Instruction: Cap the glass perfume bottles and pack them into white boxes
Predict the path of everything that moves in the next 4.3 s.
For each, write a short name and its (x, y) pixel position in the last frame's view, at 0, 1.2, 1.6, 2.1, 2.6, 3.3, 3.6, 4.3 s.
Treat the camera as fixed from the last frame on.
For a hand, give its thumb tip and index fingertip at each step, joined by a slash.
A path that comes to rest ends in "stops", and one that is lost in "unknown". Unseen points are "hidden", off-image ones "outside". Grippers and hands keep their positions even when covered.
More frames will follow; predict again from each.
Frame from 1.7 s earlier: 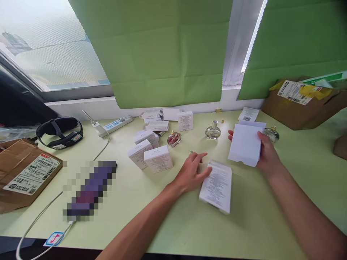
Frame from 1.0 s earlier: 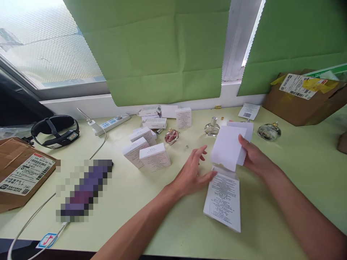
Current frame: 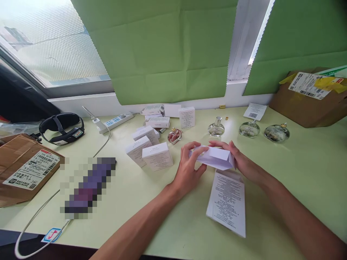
pale lilac cardboard insert: (216, 157) (212, 144) (208, 147) (210, 146) (210, 147) (225, 134) (229, 132) (200, 132)
white box with printed text: (227, 202) (227, 202) (227, 202) (227, 202) (227, 202) (225, 192) (213, 173) (207, 164)
left hand: (202, 162)/(209, 149) (204, 153)/(204, 140) (200, 151)/(205, 142) (204, 153)/(206, 142) (205, 153)/(208, 145) (219, 179)/(214, 173) (211, 163)/(206, 160) (209, 159)/(198, 143)
right hand: (227, 142)/(210, 142) (222, 146)/(210, 139) (216, 158)/(207, 145) (218, 155)/(211, 142) (219, 156)/(212, 144) (234, 141)/(227, 136) (233, 143)/(230, 138) (210, 137)/(200, 125)

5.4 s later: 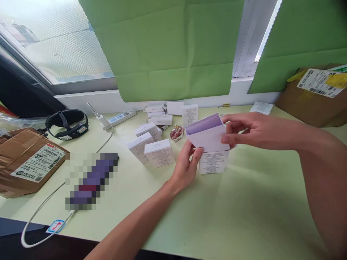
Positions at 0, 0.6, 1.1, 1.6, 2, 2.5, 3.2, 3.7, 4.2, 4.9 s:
pale lilac cardboard insert: (208, 134) (209, 135) (210, 143) (210, 151) (210, 158) (208, 160) (206, 160) (211, 166) (212, 161) (211, 158)
left hand: (200, 150)/(204, 145) (199, 149)/(204, 143) (204, 154)/(205, 141) (211, 159)/(204, 139) (207, 164)/(201, 144) (208, 168)/(202, 148) (203, 163)/(200, 145) (205, 166)/(203, 147) (199, 159)/(204, 143) (195, 157)/(202, 161)
right hand: (221, 141)/(217, 137) (225, 140)/(223, 141) unknown

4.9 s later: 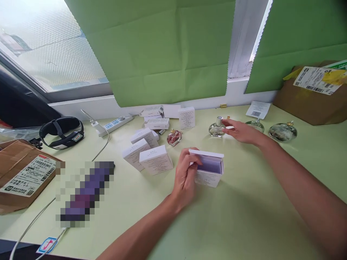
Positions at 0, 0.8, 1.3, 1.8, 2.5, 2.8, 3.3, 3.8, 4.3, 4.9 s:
pale lilac cardboard insert: (209, 165) (202, 148) (201, 149) (204, 152) hidden hidden hidden hidden hidden hidden
white box with printed text: (208, 170) (204, 165) (203, 165) (204, 159) (204, 164) (203, 165) (202, 164) (205, 165) (205, 164) (203, 161)
round glass perfume bottle with silver cap: (217, 129) (217, 131) (218, 132) (227, 122) hidden hidden (184, 158) (180, 163) (186, 163) (190, 163)
left hand: (193, 163)/(200, 167) (190, 151)/(194, 145) (191, 151)/(195, 144) (196, 154)/(197, 142) (194, 155)/(197, 140) (193, 158)/(195, 140) (194, 156)/(195, 142) (201, 157)/(200, 148) (201, 157)/(201, 151) (193, 154)/(193, 142)
right hand: (222, 128)/(218, 123) (219, 129)/(218, 125) (221, 129)/(220, 127) (236, 115)/(233, 113) (207, 142)/(204, 135) (205, 145)/(205, 140) (203, 151)/(205, 148) (201, 153)/(194, 142) (202, 155)/(202, 162) (219, 149)/(214, 143)

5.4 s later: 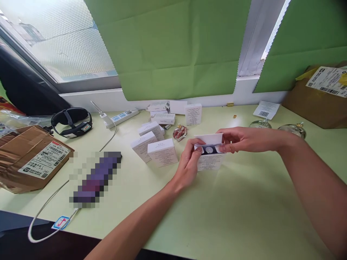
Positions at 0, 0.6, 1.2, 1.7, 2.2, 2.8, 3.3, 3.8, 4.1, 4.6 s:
left hand: (199, 148)/(203, 146) (201, 151)/(202, 151) (199, 151)/(207, 147) (197, 154)/(207, 147) (196, 154)/(207, 148) (202, 148)/(209, 147) (202, 148)/(211, 149) (201, 149)/(210, 149) (202, 150)/(210, 149) (203, 149)/(206, 141)
right hand: (222, 153)/(221, 151) (219, 154)/(217, 152) (218, 147)/(210, 147) (220, 152)/(210, 149) (217, 153)/(209, 151) (216, 151)/(209, 149) (214, 151)/(209, 148) (221, 154)/(211, 150) (218, 152)/(209, 148) (218, 155)/(208, 147)

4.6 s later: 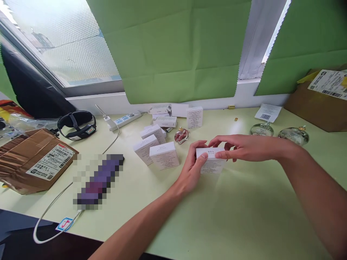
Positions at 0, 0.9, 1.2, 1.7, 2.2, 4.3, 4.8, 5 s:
white box with printed text: (211, 160) (212, 160) (211, 160) (211, 159) (216, 139) (198, 124) stops
white box with flower picture and barcode: (268, 113) (268, 113) (268, 113) (268, 113) (268, 113) hidden (268, 98) (238, 144)
left hand: (205, 153)/(207, 144) (205, 152)/(207, 148) (203, 152)/(207, 147) (202, 151)/(207, 150) (198, 152)/(197, 141) (218, 171)/(221, 166) (216, 164)/(216, 155) (212, 155)/(200, 138)
right hand: (219, 159)/(209, 150) (216, 157)/(205, 149) (217, 156)/(208, 147) (221, 165)/(211, 152) (222, 135)/(222, 131) unknown

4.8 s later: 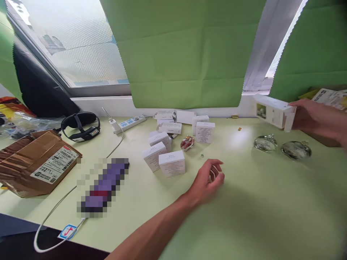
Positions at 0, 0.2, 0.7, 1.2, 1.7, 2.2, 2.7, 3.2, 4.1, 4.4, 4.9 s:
white box with flower picture and barcode: (274, 113) (245, 155) (235, 168) (233, 168) (230, 167) (229, 168) (229, 169) (229, 168) (230, 170) stops
left hand: (224, 174)/(223, 165) (220, 165)/(207, 147) (218, 161)/(212, 153) (217, 159)/(211, 157) stops
right hand: (287, 104)/(273, 113) (267, 149)/(255, 152) (264, 155)/(245, 147) (255, 166)/(246, 151) (251, 168)/(241, 151) (252, 168)/(241, 151) (252, 168)/(243, 154) (253, 173)/(242, 151) (250, 164)/(239, 156) (251, 163)/(238, 152) (253, 167)/(239, 155)

